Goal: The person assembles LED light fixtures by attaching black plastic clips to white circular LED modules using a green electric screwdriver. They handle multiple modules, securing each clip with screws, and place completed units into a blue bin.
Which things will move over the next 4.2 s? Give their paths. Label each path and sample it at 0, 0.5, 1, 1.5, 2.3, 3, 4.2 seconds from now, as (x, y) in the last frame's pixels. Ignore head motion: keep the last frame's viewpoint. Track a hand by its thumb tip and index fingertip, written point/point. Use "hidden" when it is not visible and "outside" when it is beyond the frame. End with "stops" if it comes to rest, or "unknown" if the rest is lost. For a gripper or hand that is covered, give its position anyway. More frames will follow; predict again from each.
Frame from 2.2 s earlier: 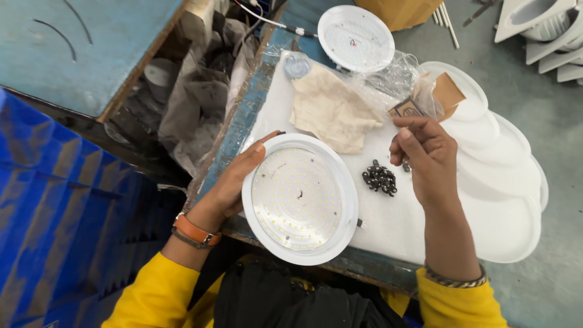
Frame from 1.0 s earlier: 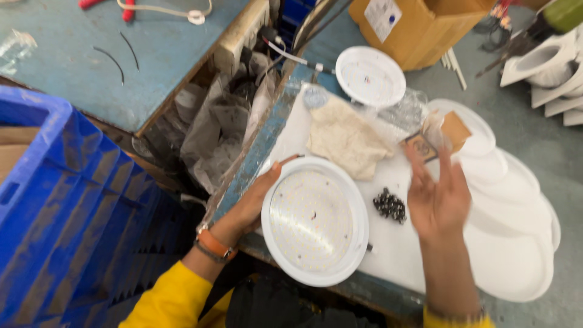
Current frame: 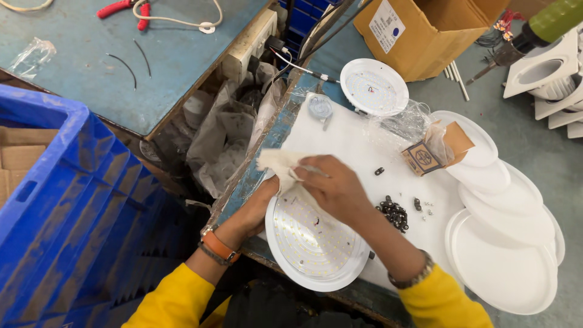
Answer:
round white LED module: (317, 233) (317, 225) (315, 224) (311, 226) (311, 229) (350, 206) (385, 237)
cream wiping cloth: (284, 167) (350, 192) (385, 144) (365, 162) stops
round white diffuser cover: hidden hidden hidden hidden hidden (428, 268) (382, 259)
left hand: (283, 173)/(306, 172) (289, 180)/(301, 165) (287, 176)/(300, 164) (285, 181)/(295, 167) (287, 177)/(300, 189) (327, 186)/(333, 176) (370, 285)/(377, 239)
right hand: (306, 184)/(299, 171) (347, 189)/(345, 183) (392, 143)/(381, 135) (543, 207)/(534, 199) unknown

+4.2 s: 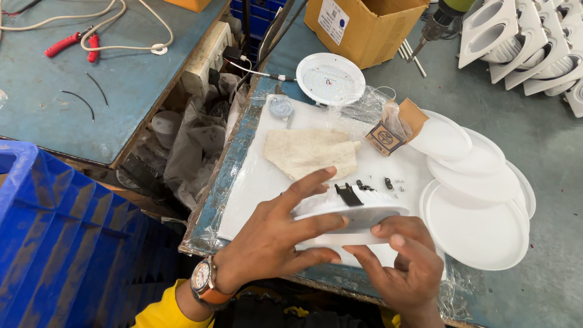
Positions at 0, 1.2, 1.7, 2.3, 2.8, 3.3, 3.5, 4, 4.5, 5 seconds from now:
round white LED module: (346, 217) (342, 196) (332, 180) (350, 187) (341, 215) (340, 242) (338, 244) (316, 236) (317, 233) (323, 240)
round white diffuser cover: (346, 239) (341, 218) (330, 207) (351, 202) hidden hidden hidden hidden hidden hidden
left hand: (337, 265)/(337, 220) (333, 223)/(323, 164) (329, 199)/(315, 173) (328, 204)/(319, 164) (342, 233)/(321, 201) (333, 268)/(349, 187) (333, 265)/(345, 195) (319, 256)/(323, 196) (320, 253)/(324, 196) (312, 263)/(333, 213)
right hand: (347, 249)/(393, 225) (377, 219)/(391, 203) (363, 199)/(380, 182) (359, 210)/(379, 175) (360, 238)/(371, 187) (362, 202)/(363, 219) (353, 189)/(353, 224) (329, 256)/(341, 218) (329, 253)/(339, 215) (410, 189)/(411, 183)

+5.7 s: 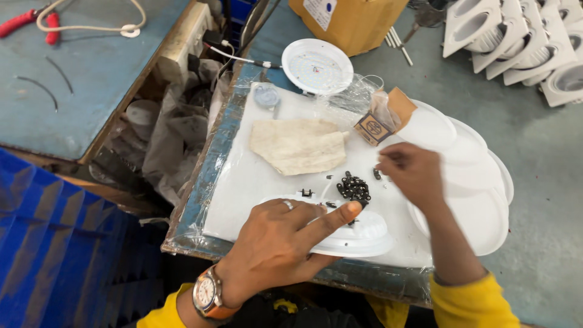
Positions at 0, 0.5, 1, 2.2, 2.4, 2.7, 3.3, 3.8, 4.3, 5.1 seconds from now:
round white LED module: (332, 230) (340, 235) (341, 231) (339, 211) (342, 223) (345, 223) (344, 222) (351, 216) (341, 221) (357, 172)
green electric screwdriver: (428, 14) (428, 14) (428, 14) outside (510, 152) (474, 249) (456, 245) (413, 240) (461, 198) hidden
small silver screw: (377, 165) (356, 237) (356, 235) (347, 219) (354, 228) (355, 228) (356, 225) (357, 227) (357, 229) hidden
left hand: (333, 257)/(357, 201) (340, 257)/(364, 197) (346, 251)/(363, 191) (346, 233)/(350, 173) (350, 240)/(358, 183) (354, 242)/(362, 183) (355, 241)/(362, 180) (366, 237)/(370, 176) (360, 243)/(366, 185) (284, 195)/(260, 155)
right hand: (382, 162)/(381, 158) (374, 240)/(363, 233) (373, 239)/(361, 229) outside outside/(567, 89) outside/(562, 216) outside outside outside (386, 214)/(399, 195)

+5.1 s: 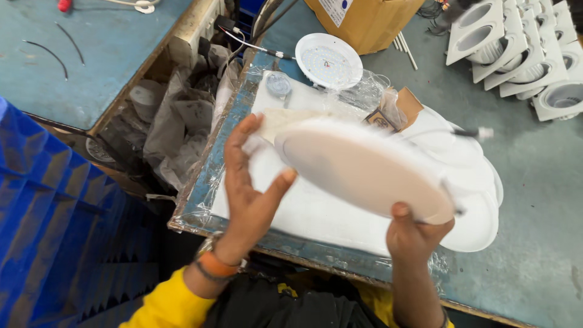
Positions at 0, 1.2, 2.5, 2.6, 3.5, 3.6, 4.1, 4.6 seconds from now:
round white LED module: (364, 164) (316, 233) (345, 226) (344, 224) (332, 209) (335, 209) (347, 211) (347, 219)
left hand: (303, 175)/(279, 137) (323, 254)/(345, 217) (348, 247)/(372, 186) (349, 245)/(371, 184) (326, 228)/(331, 172) (329, 229)/(334, 175) (347, 232)/(362, 177) (349, 243)/(383, 193)
right hand: (390, 205)/(403, 188) (350, 211)/(348, 240) (377, 228)/(370, 220) (375, 227)/(368, 219) (405, 197)/(409, 194) (401, 195)/(402, 191) (404, 184)/(402, 182) (375, 227)/(373, 221)

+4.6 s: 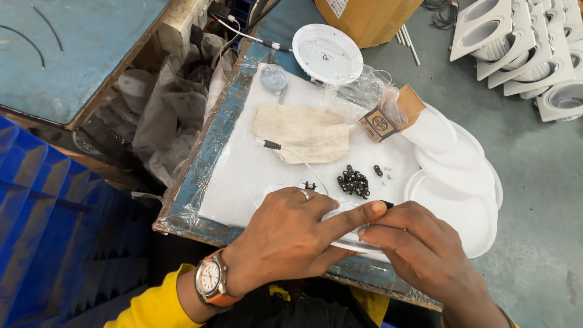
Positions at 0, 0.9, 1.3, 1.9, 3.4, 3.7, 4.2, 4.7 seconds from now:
round white LED module: (342, 228) (344, 221) (337, 224) (338, 218) (346, 218) (349, 215) (353, 215) (304, 248)
green electric screwdriver: (469, 43) (469, 43) (469, 43) (469, 43) (510, 242) (499, 242) (495, 241) (486, 167)
small silver screw: (360, 239) (353, 231) (343, 235) (345, 229) (365, 223) (369, 220) hidden hidden
left hand: (343, 252)/(382, 202) (347, 244)/(364, 191) (333, 247)/(358, 199) (338, 245)/(359, 194) (362, 240)/(382, 186) (367, 238)/(385, 181) (370, 240)/(389, 185) (292, 259)/(318, 239)
right hand: (371, 236)/(369, 230) (431, 212)/(406, 190) (418, 180)/(419, 132) (403, 152)/(409, 117) outside outside outside (515, 145)/(525, 114)

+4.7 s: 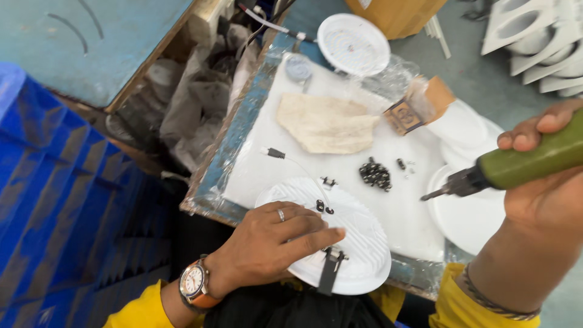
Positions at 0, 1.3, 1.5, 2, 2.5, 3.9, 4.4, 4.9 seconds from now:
round white LED module: (326, 237) (315, 190) (302, 214) (315, 198) (326, 190) (334, 193) stops
green electric screwdriver: (528, 159) hidden hidden (509, 36) (509, 36) (509, 36) (509, 36) hidden
left hand: (314, 247)/(341, 228) (305, 226)/(309, 196) (301, 268)/(302, 227) (319, 250)/(314, 210) (327, 239)/(325, 192) (337, 213)/(335, 193) (343, 220)/(336, 197) (344, 226)/(336, 199)
right hand: (558, 141)/(571, 108) (354, 180)/(348, 151) (344, 197)/(340, 168) (374, 169)/(362, 154) (366, 169)/(362, 157) (355, 191)/(353, 184) (360, 198)/(352, 190) (359, 203)/(349, 192)

